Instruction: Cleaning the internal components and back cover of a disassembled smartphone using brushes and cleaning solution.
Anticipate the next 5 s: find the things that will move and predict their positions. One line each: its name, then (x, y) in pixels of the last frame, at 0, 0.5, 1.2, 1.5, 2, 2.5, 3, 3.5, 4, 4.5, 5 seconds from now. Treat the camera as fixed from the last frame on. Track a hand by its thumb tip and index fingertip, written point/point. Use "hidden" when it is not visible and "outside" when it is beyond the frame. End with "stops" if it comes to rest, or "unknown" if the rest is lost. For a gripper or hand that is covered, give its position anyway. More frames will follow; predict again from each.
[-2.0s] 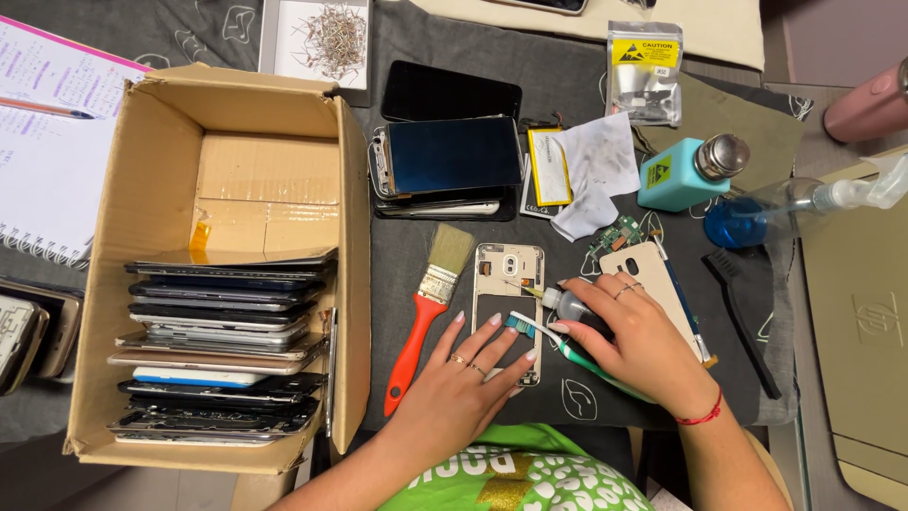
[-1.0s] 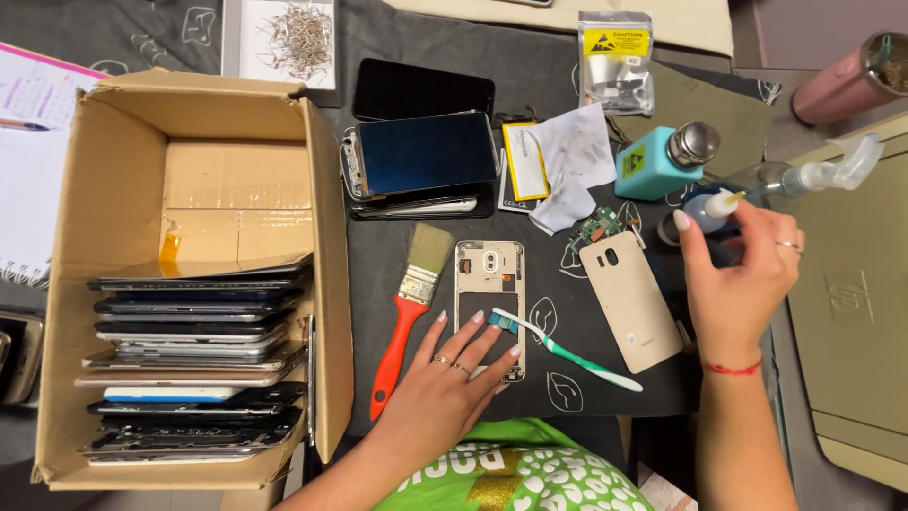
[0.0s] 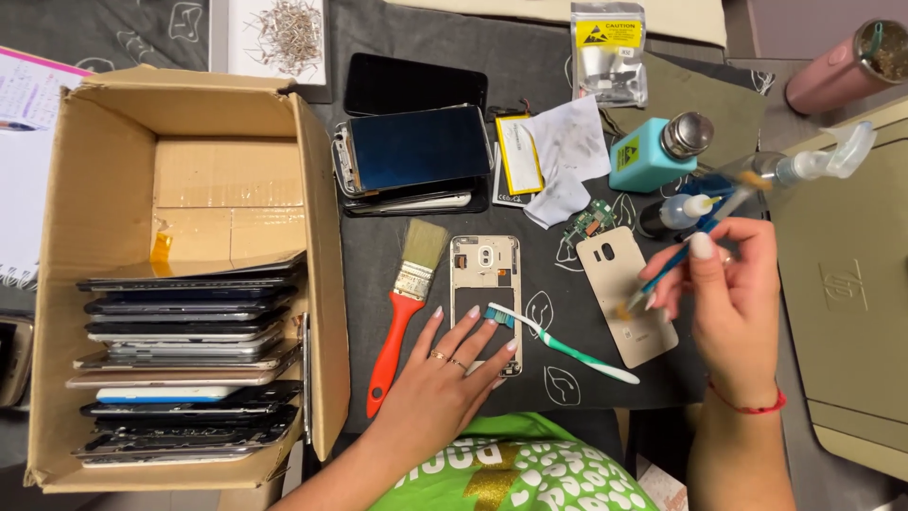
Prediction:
thin blue double-ended brush: (687, 247) (577, 238) (547, 255) (567, 255) (550, 252) (522, 249) (504, 254) (518, 252) (511, 254) (498, 257) (483, 260)
right hand: (703, 240)/(710, 242) (546, 244)/(538, 235) (533, 250)/(543, 166) (666, 338)/(510, 267) (505, 255)/(508, 276) (488, 262)/(517, 277) (475, 262)/(499, 277) (484, 264)/(512, 281) (484, 264)/(513, 277) (470, 264)/(497, 274) (451, 270)/(473, 280)

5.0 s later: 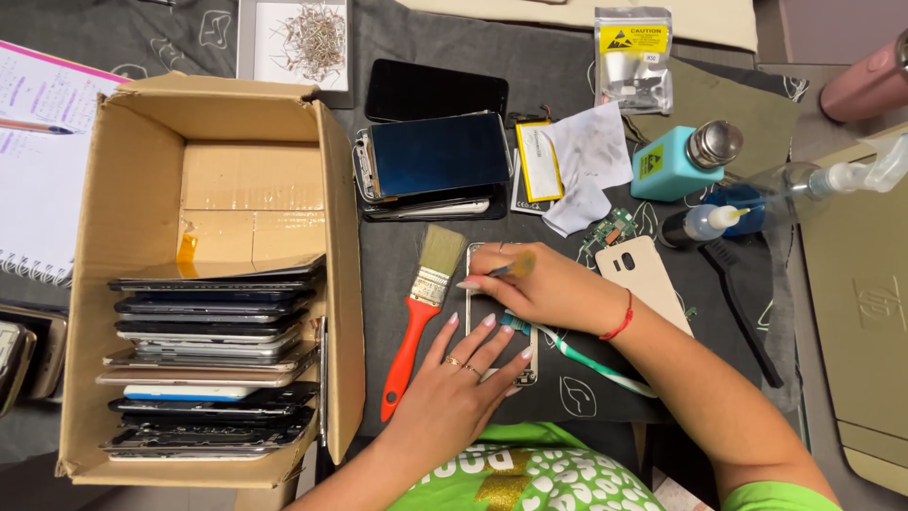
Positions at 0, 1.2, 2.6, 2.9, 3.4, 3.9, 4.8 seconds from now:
thin blue double-ended brush: (499, 271) (521, 259) (710, 338) stops
green and white toothbrush: (576, 356) (576, 356) (569, 348) (559, 346) (581, 342) (572, 375) (550, 380)
left hand: (513, 388)/(527, 357) (512, 389)/(527, 359) (514, 389)/(522, 347) (515, 390)/(475, 322) (513, 388)/(478, 324) stops
right hand: (467, 281)/(488, 290) (493, 273)/(517, 288) (584, 370)/(588, 327) (577, 362)/(574, 348) (596, 365)/(592, 349) (607, 402)/(555, 370) (587, 402)/(534, 379)

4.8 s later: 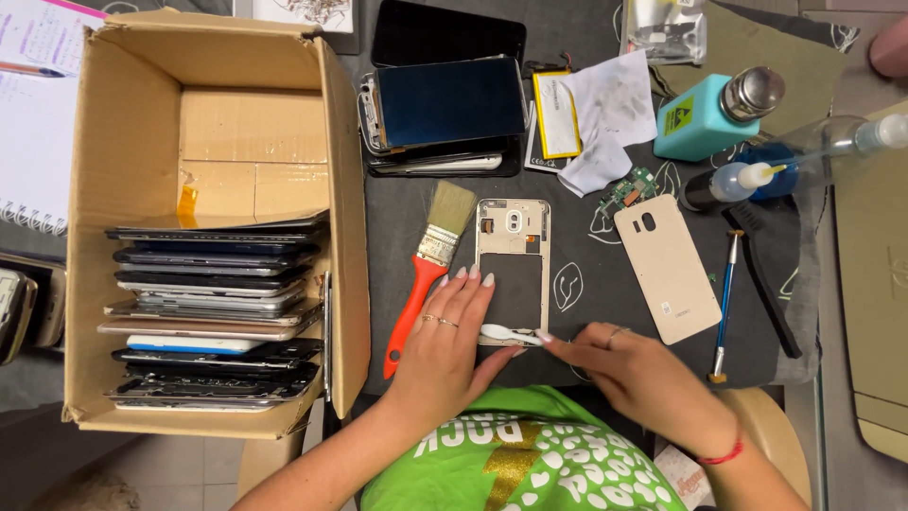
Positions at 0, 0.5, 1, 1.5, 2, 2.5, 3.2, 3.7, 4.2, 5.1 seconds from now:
green and white toothbrush: (559, 345) (547, 343) (542, 347) (539, 344) (602, 306) (609, 300) (544, 305) (562, 331) (574, 347) (591, 306)
right hand: (596, 366)/(542, 343) (584, 364)/(532, 342) (577, 361)/(531, 348) (582, 357)/(527, 345) (630, 327)/(594, 300) (630, 323)/(599, 296) (569, 324)/(533, 296) (590, 343)/(545, 321) (617, 366)/(556, 336) (637, 349)/(585, 296)

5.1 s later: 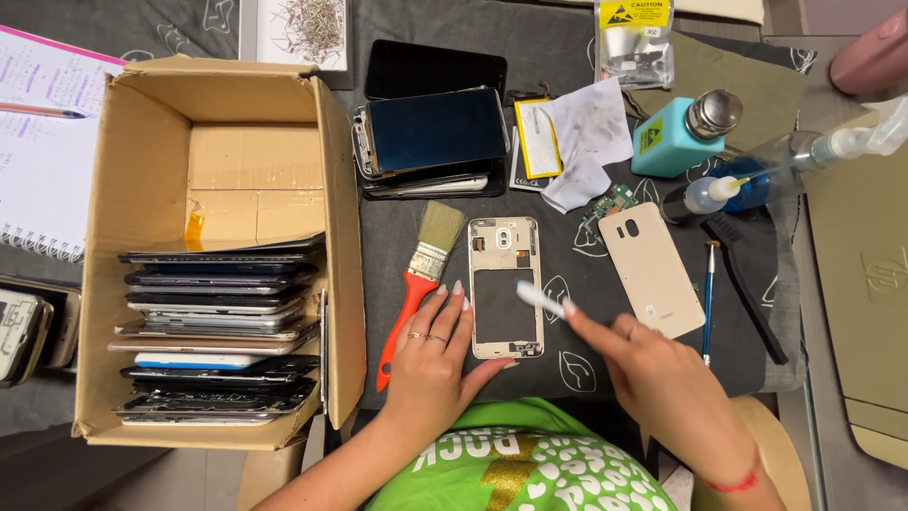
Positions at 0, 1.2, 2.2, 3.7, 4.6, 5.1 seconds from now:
green and white toothbrush: (576, 318) (535, 268) (595, 270) (593, 308) stops
red-handled paintbrush: (420, 287) (420, 287) (426, 285) (667, 326) (569, 256) (537, 268)
left hand: (513, 360)/(471, 311) (514, 360)/(473, 310) (429, 327)/(455, 282) (511, 380)/(486, 309) (504, 366)/(480, 294) (503, 365)/(480, 294)
right hand: (622, 359)/(570, 308) (546, 298)/(522, 259) (587, 315)/(583, 274) (623, 291)/(630, 241) (547, 268)/(536, 269) (511, 272)/(503, 263)

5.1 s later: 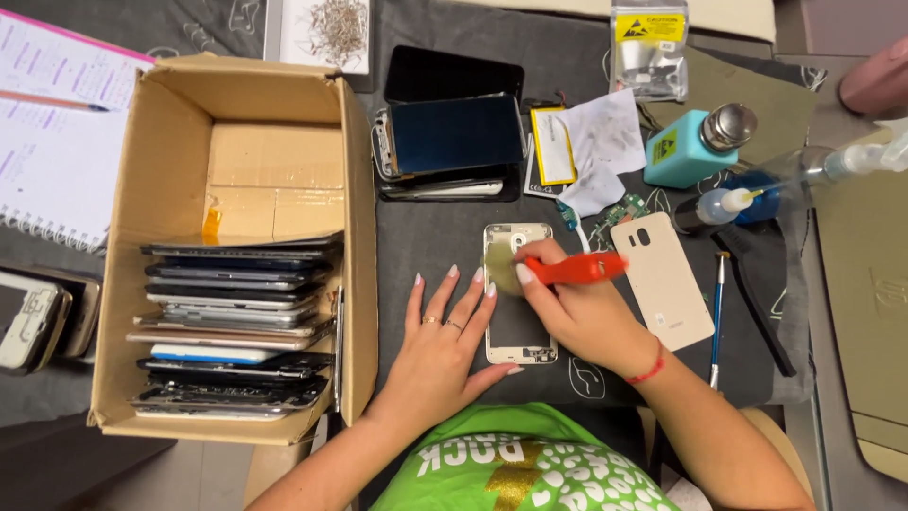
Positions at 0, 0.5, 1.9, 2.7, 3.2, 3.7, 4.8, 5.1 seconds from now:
red-handled paintbrush: (553, 270) (543, 276) (570, 301) (576, 384) (622, 313) (639, 256) (804, 301) (621, 319)
left hand: (515, 367)/(494, 295) (515, 365)/(482, 299) (516, 369)/(498, 294) (523, 404)/(497, 294) (519, 370)/(499, 297) (521, 373)/(501, 299) (524, 371)/(508, 343) (519, 368)/(528, 345)
right hand: (527, 273)/(518, 265) (511, 265)/(507, 248) (549, 297)/(555, 292) (543, 365)/(526, 362) (595, 316)/(576, 317) (602, 245)/(592, 229) (742, 289)/(712, 301) (602, 320)/(569, 283)

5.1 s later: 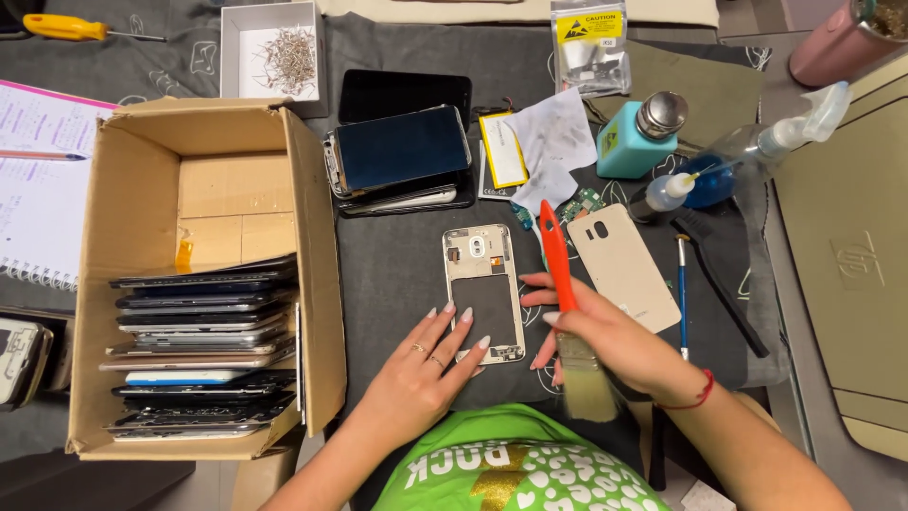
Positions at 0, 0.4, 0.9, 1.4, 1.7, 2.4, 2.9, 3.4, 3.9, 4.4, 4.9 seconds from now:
red-handled paintbrush: (570, 312) (564, 311) (564, 318) (611, 287) (605, 290) (584, 304) (703, 262) (645, 263) (683, 269) (612, 318) (739, 283)
gold smartphone without back cover: (484, 295) (475, 297) (455, 301) (506, 357) (509, 357) (500, 355) (448, 290) (471, 292) (466, 281) stops
gold phone back cover: (624, 270) (624, 270) (624, 270) (624, 270) (624, 270) (624, 270) (624, 270) (618, 278) (593, 297) (514, 301) (492, 243)
left hand: (478, 369)/(483, 346) (486, 382)/(479, 347) (440, 361)/(441, 316) (467, 373)/(480, 344) (458, 352)/(473, 351) (450, 349)/(457, 347) (430, 334)/(417, 320) (460, 368)/(431, 305) (487, 370)/(448, 298) (465, 262)/(514, 242) (436, 207)/(531, 209)
right hand: (550, 315)/(521, 281) (549, 309)/(509, 298) (536, 329)/(503, 308) (559, 303)/(563, 300) (555, 308)/(560, 306) (547, 313)/(570, 329) (641, 263)/(643, 252) (610, 304)/(654, 275) (617, 288)/(637, 265) (577, 311)/(557, 300) (678, 271)/(664, 268)

